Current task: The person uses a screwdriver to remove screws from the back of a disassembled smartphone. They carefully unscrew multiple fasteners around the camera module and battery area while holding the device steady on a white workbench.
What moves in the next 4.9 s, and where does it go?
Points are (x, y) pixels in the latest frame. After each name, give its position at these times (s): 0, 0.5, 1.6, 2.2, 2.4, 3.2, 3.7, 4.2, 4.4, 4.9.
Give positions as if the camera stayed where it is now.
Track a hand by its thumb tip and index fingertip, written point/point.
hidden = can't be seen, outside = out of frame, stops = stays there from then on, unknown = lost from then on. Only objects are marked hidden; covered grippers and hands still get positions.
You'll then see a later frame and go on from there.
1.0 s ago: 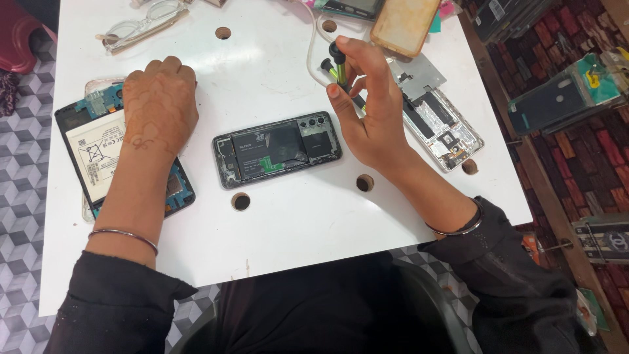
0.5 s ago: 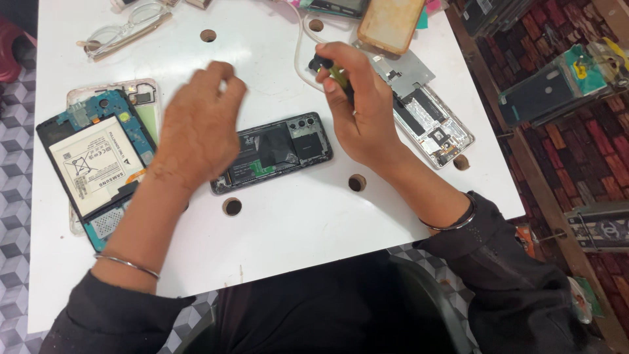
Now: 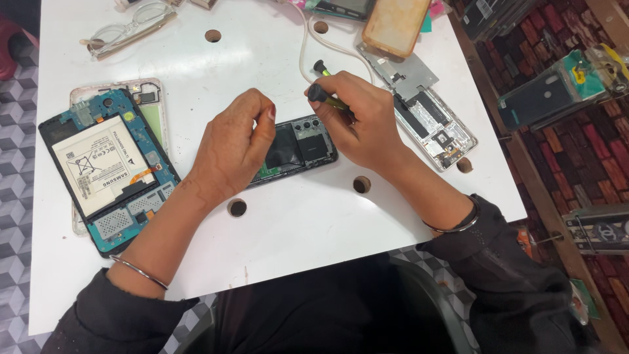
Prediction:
green and black screwdriver: (335, 103) (334, 118) (324, 145) (336, 91) (332, 99) (326, 113) (332, 115) (329, 113) (329, 118) (329, 119)
left hand: (269, 113)/(268, 121) (295, 137)/(292, 129) (297, 155)/(298, 144) (306, 185)/(292, 121) (302, 185)/(293, 131) (302, 193)/(299, 144) (300, 194)/(296, 127) (263, 201)/(266, 112) (262, 201)/(265, 115) (263, 201)/(266, 118)
right hand: (314, 98)/(315, 94) (309, 117)/(306, 109) (325, 138)/(304, 134) (316, 95)/(322, 85) (317, 106)/(320, 98) (317, 119)/(316, 109) (325, 121)/(316, 105) (319, 121)/(318, 111) stops

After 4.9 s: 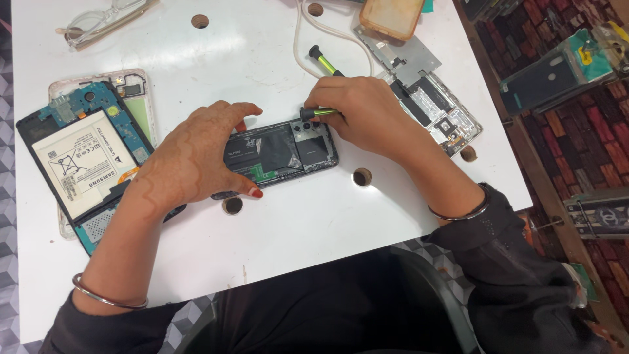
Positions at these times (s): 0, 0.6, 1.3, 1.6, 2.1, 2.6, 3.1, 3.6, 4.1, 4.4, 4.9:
green and black screwdriver: (324, 112) (325, 113) (319, 118) (317, 115) (316, 115) (318, 104) (355, 62) (343, 71) (340, 73) (333, 75) (317, 76)
right hand: (316, 119)/(310, 108) (316, 119)/(310, 108) (323, 117)/(309, 110) (323, 115)/(307, 106) (325, 110)/(311, 108) (317, 107)/(307, 94) (321, 68)/(372, 17) (311, 84)/(353, 40) (305, 87)/(350, 40) (301, 96)/(340, 45) (313, 87)/(323, 47)

